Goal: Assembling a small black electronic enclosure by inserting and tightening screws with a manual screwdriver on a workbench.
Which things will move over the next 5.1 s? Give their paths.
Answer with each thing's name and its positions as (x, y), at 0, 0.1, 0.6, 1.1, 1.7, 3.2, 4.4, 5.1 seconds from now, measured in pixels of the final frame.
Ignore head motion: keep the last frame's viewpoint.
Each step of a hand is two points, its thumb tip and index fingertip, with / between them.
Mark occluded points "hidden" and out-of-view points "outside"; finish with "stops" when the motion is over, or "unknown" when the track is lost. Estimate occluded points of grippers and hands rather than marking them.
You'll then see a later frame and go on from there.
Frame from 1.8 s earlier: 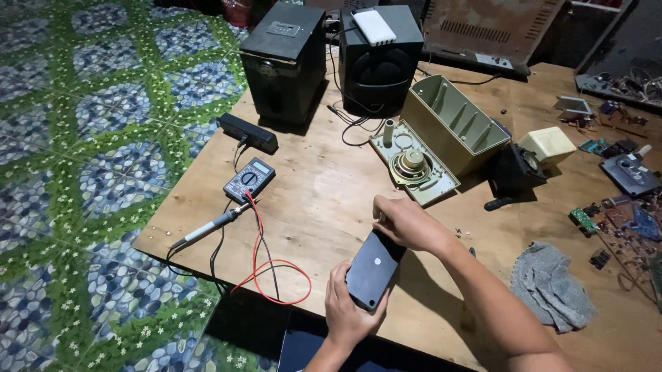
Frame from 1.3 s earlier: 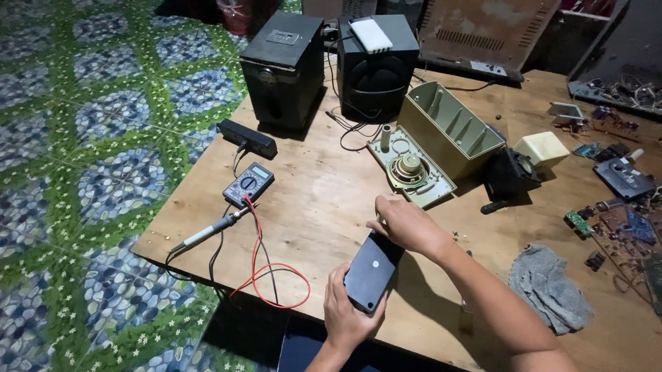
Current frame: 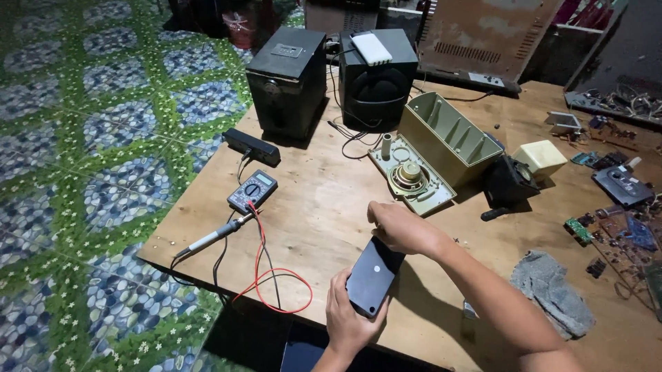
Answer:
left hand: (386, 297)/(349, 270) (385, 297)/(348, 271) (397, 298)/(358, 254) (395, 293)/(364, 257) (395, 286)/(366, 259) (397, 288)/(365, 257) (395, 289)/(362, 248) (395, 289)/(364, 254)
right hand: (377, 231)/(376, 224) (381, 228)/(377, 224) (373, 230)/(382, 226) (373, 230)/(376, 217) (369, 229)/(377, 219) (373, 202)/(376, 224) (366, 225)/(385, 214) (380, 227)/(379, 224)

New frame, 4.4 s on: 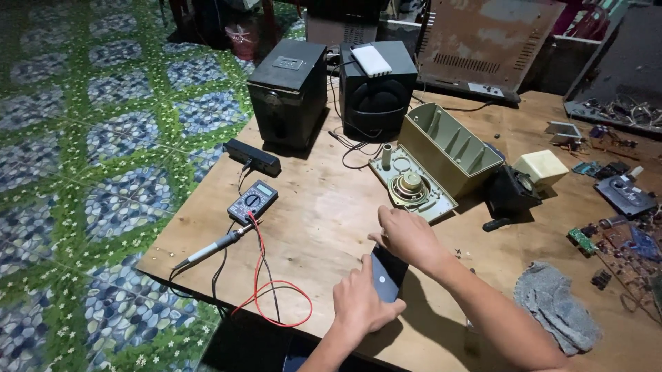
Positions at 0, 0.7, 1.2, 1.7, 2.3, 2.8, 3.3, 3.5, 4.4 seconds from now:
right hand: (370, 237)/(389, 225) (384, 239)/(383, 236) (385, 241)/(382, 237) (390, 240)/(382, 237) (375, 245)/(383, 229) (376, 236)/(389, 231) (379, 236)/(386, 234) (381, 240)/(380, 230) (374, 239)/(385, 227)

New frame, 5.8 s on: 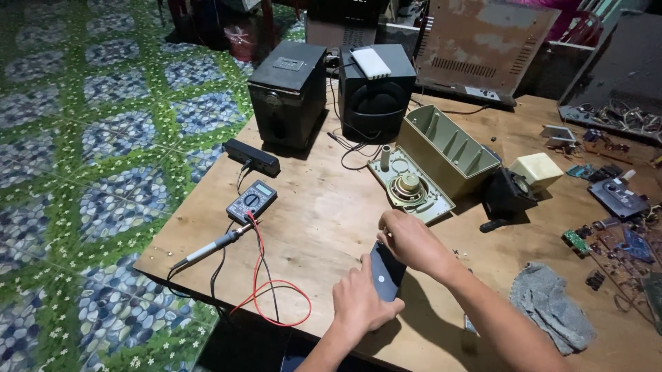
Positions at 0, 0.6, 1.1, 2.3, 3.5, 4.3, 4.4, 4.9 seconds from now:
clear-handled screwdriver: (386, 231) (383, 234) (382, 236) (381, 235) (380, 234) (411, 220) (419, 225) (426, 241)
right hand: (379, 234)/(384, 231) (378, 242)/(378, 232) (375, 244)/(377, 232) (382, 240)/(377, 233) (376, 242)/(375, 229) (407, 217)/(410, 204) (418, 220)/(423, 209) (424, 239)/(425, 227)

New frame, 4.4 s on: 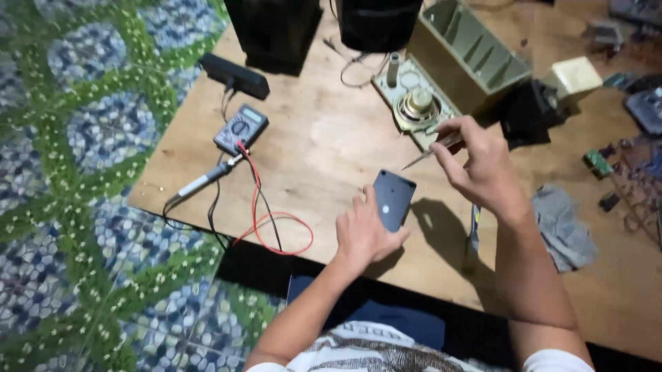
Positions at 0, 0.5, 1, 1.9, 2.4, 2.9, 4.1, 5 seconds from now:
clear-handled screwdriver: (431, 151) (437, 169) (418, 175) (451, 176) (419, 189) (407, 192) (447, 185) (444, 181)
left hand: (404, 229)/(367, 192) (402, 232)/(367, 192) (404, 232)/(369, 191) (411, 228)/(355, 176) (416, 275)/(359, 210) (406, 264)/(367, 214) (392, 266)/(342, 189) (393, 239)/(373, 195)
right hand: (430, 145)/(437, 132) (435, 166)/(437, 152) (412, 181)/(417, 171) (442, 170)/(448, 169) (383, 219)/(419, 170) (379, 212)/(407, 173) (436, 177)/(425, 172) (455, 160)/(449, 165)

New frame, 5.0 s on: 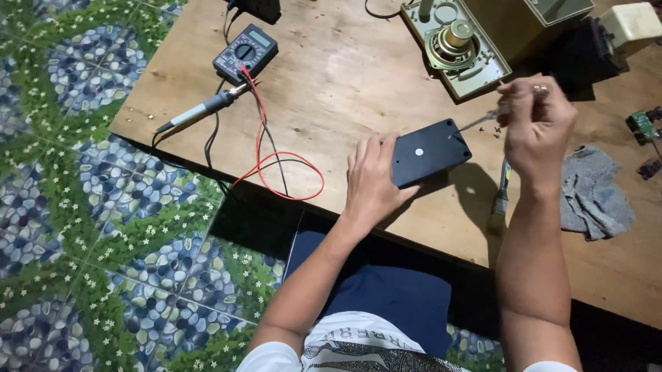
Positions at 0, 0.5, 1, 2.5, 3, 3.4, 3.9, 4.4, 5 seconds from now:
small black plastic enclosure: (421, 155) (423, 157) (422, 151) (422, 145) stops
clear-handled screwdriver: (496, 113) (474, 102) (501, 99) (486, 124) (482, 118) stops
right hand: (519, 82)/(505, 93) (463, 88)/(462, 99) (494, 81)/(513, 71) (469, 132)/(477, 126) (465, 125)/(470, 118) (466, 121)/(479, 122) (470, 120)/(481, 123) (470, 126)/(478, 120) (470, 125)/(478, 117)

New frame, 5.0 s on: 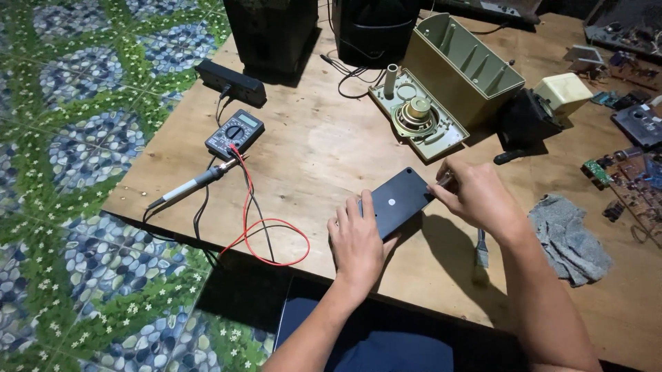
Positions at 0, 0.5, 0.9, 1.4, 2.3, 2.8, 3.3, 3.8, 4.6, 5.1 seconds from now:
left hand: (397, 239)/(366, 194) (396, 242)/(366, 194) (397, 241)/(365, 194) (395, 243)/(365, 194) (391, 232)/(376, 181) (392, 227)/(379, 182) (385, 218)/(377, 182) (382, 207)/(377, 183) (384, 214)/(378, 182) (384, 217)/(378, 183)

